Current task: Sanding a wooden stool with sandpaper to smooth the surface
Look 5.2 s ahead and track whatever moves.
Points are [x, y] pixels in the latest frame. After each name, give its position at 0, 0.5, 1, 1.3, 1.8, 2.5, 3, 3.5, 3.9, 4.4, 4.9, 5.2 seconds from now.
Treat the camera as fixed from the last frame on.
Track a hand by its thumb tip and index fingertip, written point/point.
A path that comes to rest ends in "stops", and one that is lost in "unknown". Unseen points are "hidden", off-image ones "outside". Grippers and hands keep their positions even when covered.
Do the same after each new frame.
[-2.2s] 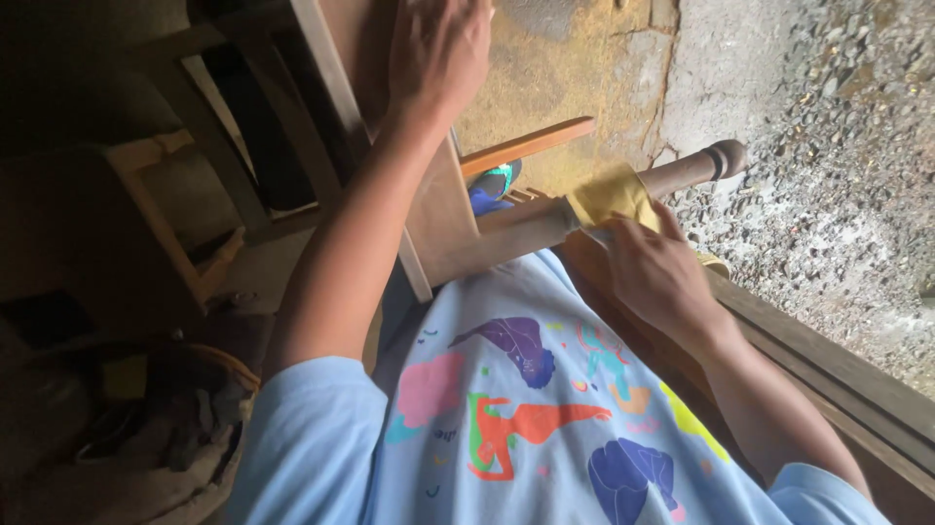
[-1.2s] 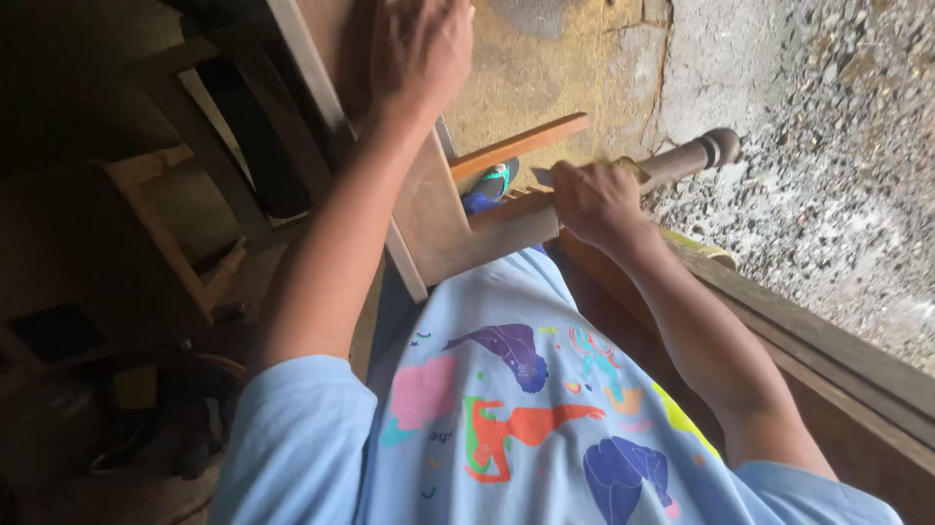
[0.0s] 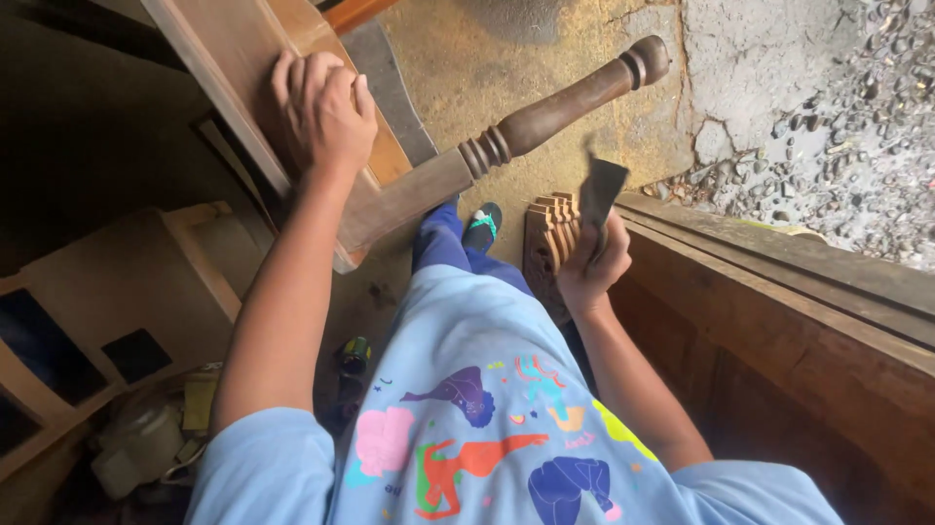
wooden stool with turned legs: [373, 139] [387, 140] [385, 143] [379, 149] [373, 156] [367, 160] [368, 161] [371, 164] [373, 165] [371, 171] [362, 165] [343, 181]
yellow-backed sandpaper: [602, 190] [515, 164] [571, 169] [487, 188] [544, 150] [522, 175] [531, 145] [528, 180] [518, 165] [514, 160] [514, 146] [520, 180]
left hand: [363, 83]/[357, 91] [369, 87]/[363, 98] [367, 83]/[359, 95] [363, 83]/[356, 95] [355, 80]/[349, 95] [350, 79]/[342, 94] [351, 80]/[342, 96] [351, 84]/[344, 97] [351, 84]/[345, 98] [351, 83]/[343, 97] [348, 80]/[338, 94] [336, 75]/[331, 92]
right hand: [585, 230]/[599, 213] [489, 199]/[500, 174] [537, 218]/[537, 185] [500, 200]/[493, 176] [534, 180]/[535, 185] [508, 182]/[500, 177] [517, 168]/[494, 154] [513, 198]/[505, 185] [507, 171]/[502, 168] [502, 163]/[493, 169] [502, 161]/[492, 151] [485, 121]/[487, 141]

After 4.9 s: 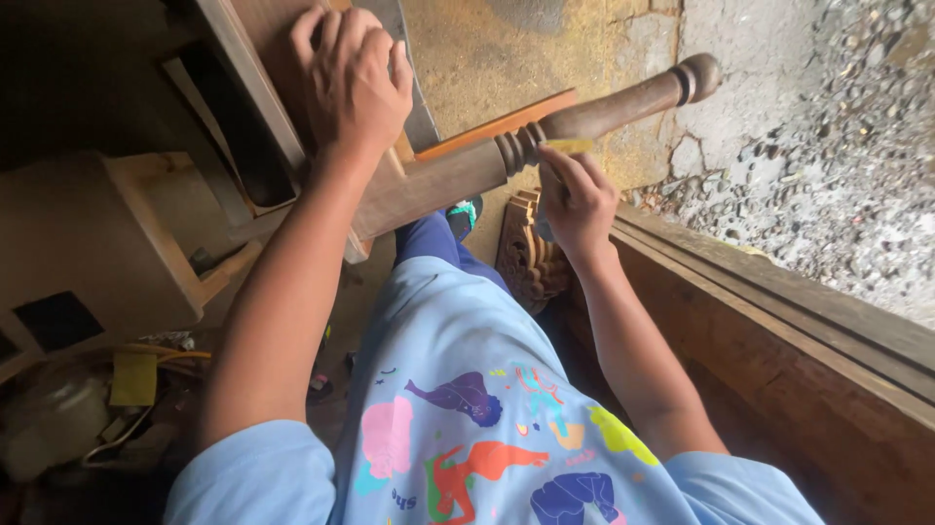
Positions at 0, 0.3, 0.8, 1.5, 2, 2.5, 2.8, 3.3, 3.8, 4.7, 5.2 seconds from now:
wooden stool with turned legs: [399, 146] [377, 161] [354, 155] [361, 152] [383, 147] [397, 157] [370, 99] [388, 70] [406, 54] [394, 66] [372, 85]
yellow-backed sandpaper: [567, 149] [565, 184] [560, 149] [556, 133] [546, 53] [557, 119] [552, 134] [564, 152] [594, 116] [579, 113] [631, 104]
left hand: [398, 46]/[385, 60] [387, 39]/[376, 57] [366, 24]/[364, 48] [371, 23]/[364, 47] [404, 34]/[391, 55] [449, 57]/[449, 39] outside outside outside outside outside
right hand: [549, 162]/[543, 150] [535, 115]/[534, 138] [523, 105]/[525, 120] [551, 168]/[523, 150] [554, 85]/[549, 73] [552, 157]/[535, 127] [539, 153]/[524, 131] [554, 173]/[535, 149] [580, 150]/[571, 118] [566, 150]/[555, 130] [542, 105]/[546, 121]

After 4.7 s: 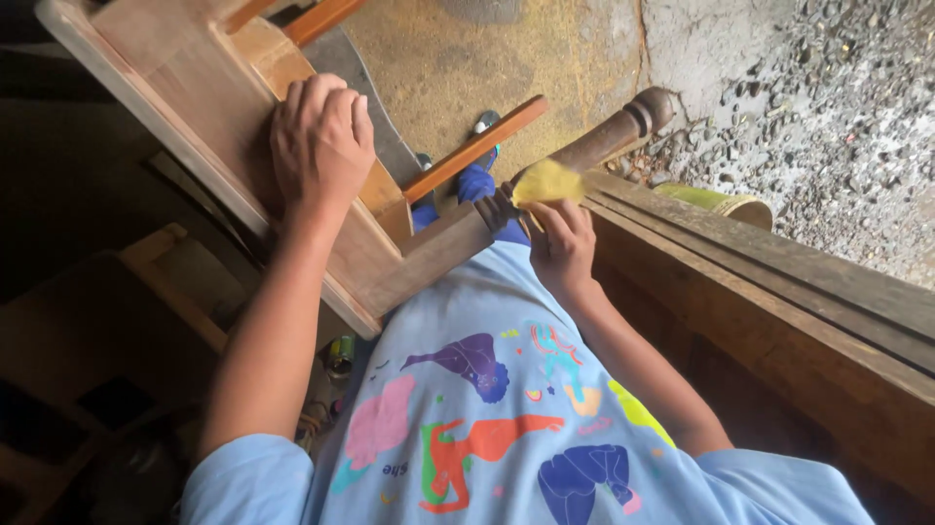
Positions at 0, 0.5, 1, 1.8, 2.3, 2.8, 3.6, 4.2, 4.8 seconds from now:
wooden stool with turned legs: [375, 190] [360, 208] [349, 216] [354, 207] [367, 199] [387, 189] [404, 177] [402, 179] [413, 164]
yellow-backed sandpaper: [546, 185] [593, 160] [541, 180] [534, 178] [589, 182] [584, 217] [575, 187] [579, 208] [601, 222]
left hand: [360, 94]/[353, 114] [350, 97]/[341, 113] [338, 96]/[332, 117] [345, 96]/[335, 112] [349, 98]/[340, 117] [367, 104]/[361, 110] [376, 107]/[373, 111] [380, 104]/[376, 113] [394, 116]/[388, 122]
right hand: [541, 218]/[528, 204] [513, 171]/[519, 182] [539, 194]/[538, 199] [531, 198]/[543, 203] [512, 168]/[517, 176] [575, 228]/[575, 220] [547, 209]/[542, 190] [550, 232]/[539, 213] [597, 234]/[598, 222]

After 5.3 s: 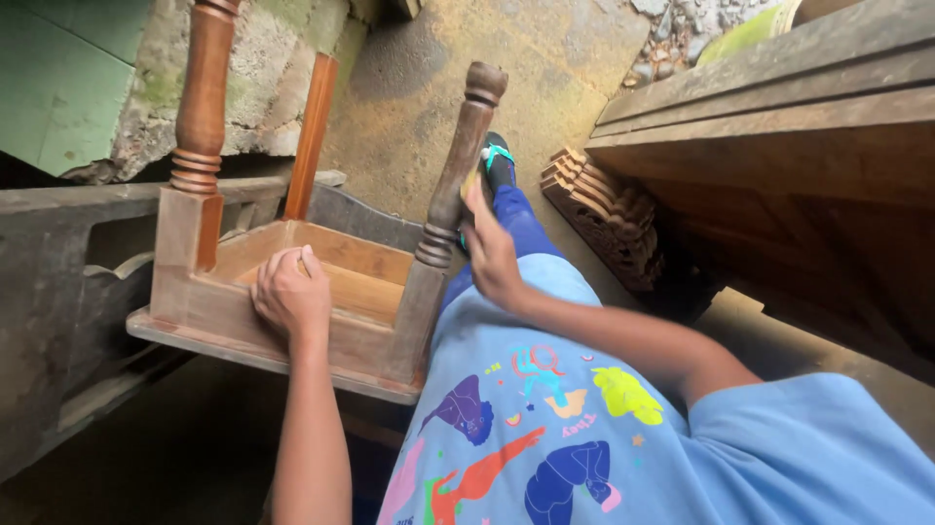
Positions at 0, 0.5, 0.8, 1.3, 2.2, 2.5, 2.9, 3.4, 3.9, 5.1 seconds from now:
wooden stool with turned legs: [339, 260] [339, 266] [336, 266] [332, 264] [334, 278] [337, 279] [352, 284] [348, 279] [346, 280] [338, 265]
yellow-backed sandpaper: [472, 193] [479, 119] [459, 156] [491, 62] [456, 62] [460, 100] [479, 101] [475, 110] [475, 105] [436, 5]
left hand: [302, 251]/[303, 257] [297, 252]/[299, 259] [295, 252]/[297, 262] [291, 252]/[295, 262] [287, 253]/[292, 267] [292, 253]/[297, 271] [292, 249]/[296, 267] [285, 247]/[291, 268] [283, 250]/[289, 271] [277, 245]/[283, 265]
right hand: [467, 213]/[470, 174] [473, 174]/[472, 134] [459, 207]/[455, 172] [480, 120]/[493, 76] [496, 116]/[465, 73] [481, 129]/[442, 98] [509, 105]/[497, 93] [502, 112]/[486, 90] [502, 107]/[488, 98] [443, 8]/outside

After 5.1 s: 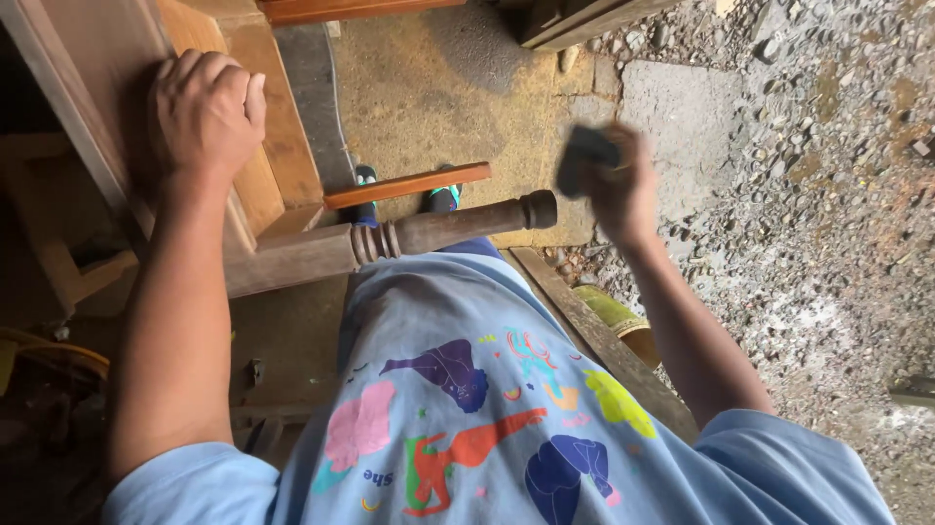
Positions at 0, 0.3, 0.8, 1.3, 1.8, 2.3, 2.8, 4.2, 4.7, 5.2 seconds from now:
wooden stool with turned legs: [285, 157] [278, 156] [273, 167] [268, 166] [238, 184] [232, 199] [255, 176] [304, 148] [307, 145] [294, 150]
yellow-backed sandpaper: [587, 157] [575, 207] [511, 184] [545, 167] [518, 190] [512, 196] [534, 214] [534, 220] [528, 239] [549, 239]
left hand: [257, 72]/[237, 91] [255, 72]/[236, 96] [258, 76]/[235, 97] [257, 74]/[234, 97] [249, 82]/[231, 99] [250, 87]/[232, 99] [256, 81]/[237, 98] [273, 105]/[264, 110] [280, 102]/[269, 106] [271, 100]/[258, 108]
right hand: [587, 164]/[588, 143] [581, 228]/[559, 216] [526, 196]/[513, 182] [554, 204]/[548, 197] [508, 202]/[505, 203] [500, 199]/[496, 205] [519, 248]/[513, 237] [497, 235]/[508, 234] [521, 250]/[517, 246] [515, 259]/[520, 236]

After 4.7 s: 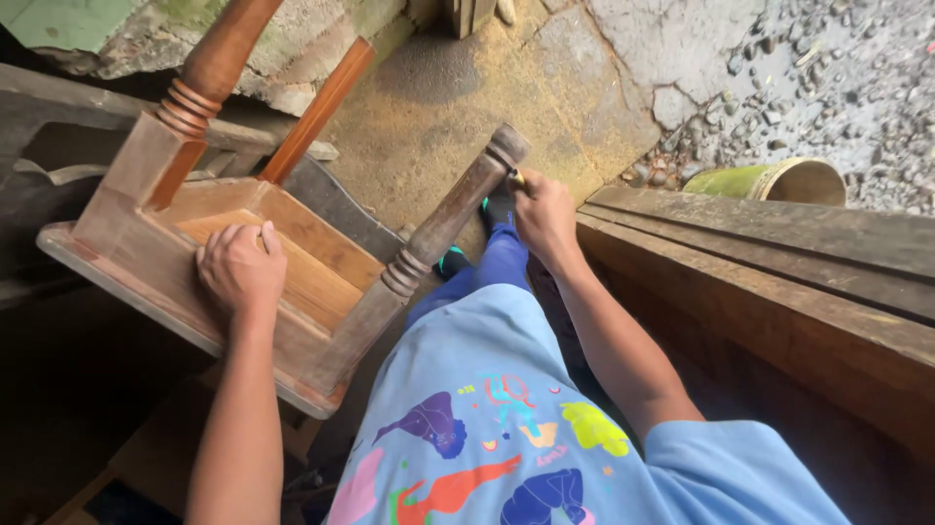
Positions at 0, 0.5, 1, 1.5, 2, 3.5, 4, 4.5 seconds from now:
wooden stool with turned legs: [304, 241] [298, 251] [295, 265] [286, 286] [272, 305] [298, 259] [303, 256] [316, 240]
yellow-backed sandpaper: [516, 176] [527, 161] [443, 210] [454, 169] [430, 210] [446, 211] [485, 176] [469, 198]
left hand: [263, 226]/[260, 234] [257, 229]/[254, 241] [253, 229]/[251, 243] [247, 233]/[245, 249] [231, 231]/[236, 255] [258, 233]/[257, 245] [282, 237]/[279, 247] [293, 234]/[289, 243]
right hand: [516, 191]/[512, 190] [516, 201]/[498, 180] [432, 253]/[404, 240] [440, 232]/[403, 211] [384, 251]/[386, 250] [454, 244]/[419, 225] [464, 229]/[448, 195] [464, 220]/[495, 189]

